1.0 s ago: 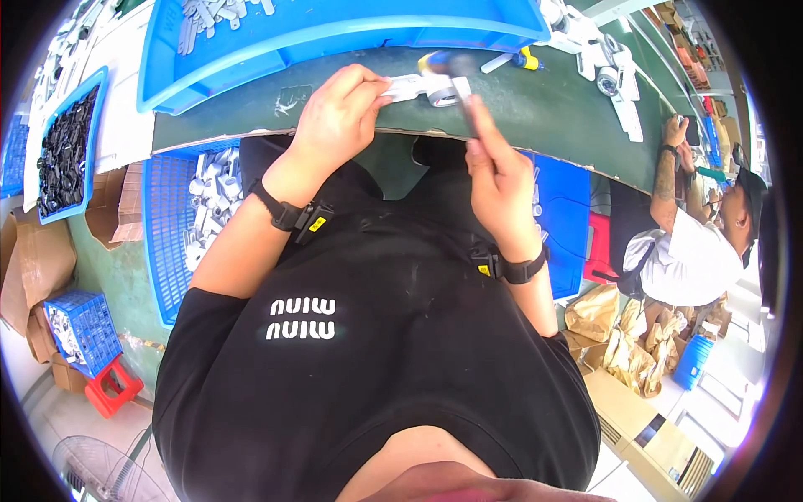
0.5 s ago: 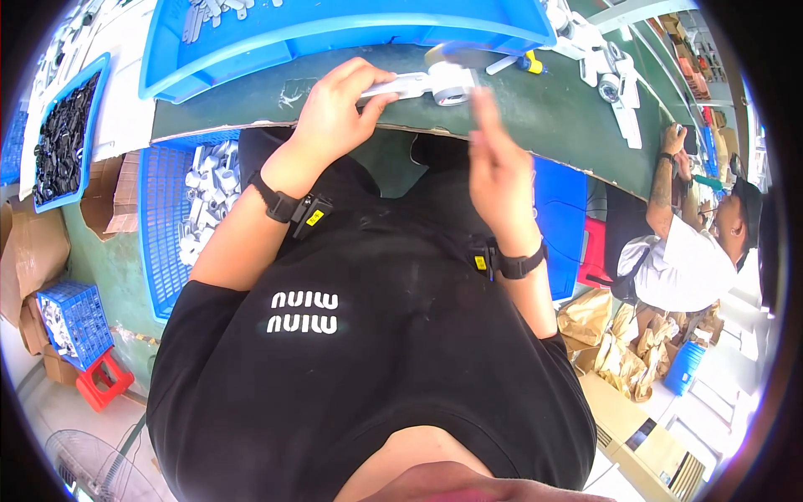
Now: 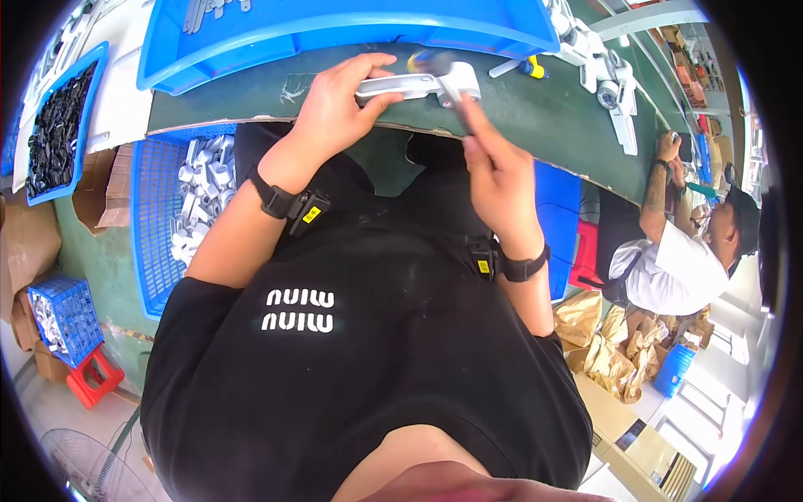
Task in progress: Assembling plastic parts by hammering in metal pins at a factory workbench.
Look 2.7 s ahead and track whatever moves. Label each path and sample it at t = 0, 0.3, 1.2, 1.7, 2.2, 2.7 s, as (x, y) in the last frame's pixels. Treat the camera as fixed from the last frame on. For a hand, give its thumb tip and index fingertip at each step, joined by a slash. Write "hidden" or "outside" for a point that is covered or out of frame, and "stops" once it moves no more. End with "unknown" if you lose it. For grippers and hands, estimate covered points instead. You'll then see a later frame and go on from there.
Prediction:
small hammer: (448, 87) (432, 90) (391, 105) (619, 103) (641, 104) (523, 87)
white plastic handle with round hub: (422, 85) (416, 87) (417, 84) (249, 151) hidden hidden
white plastic handle with round hub and open slot: (617, 113) (617, 113) (617, 113) (617, 113) (618, 103) (433, 115)
left hand: (399, 96)/(394, 60) (396, 96)/(393, 57) (390, 96)/(376, 46) (211, 152)/(212, 148) (196, 246)/(201, 240) (120, 102)/(119, 96)
right hand: (472, 146)/(471, 100) (458, 145)/(456, 100) (438, 150)/(424, 116) (599, 107)/(622, 112) (644, 117)/(637, 120) (504, 108)/(490, 120)

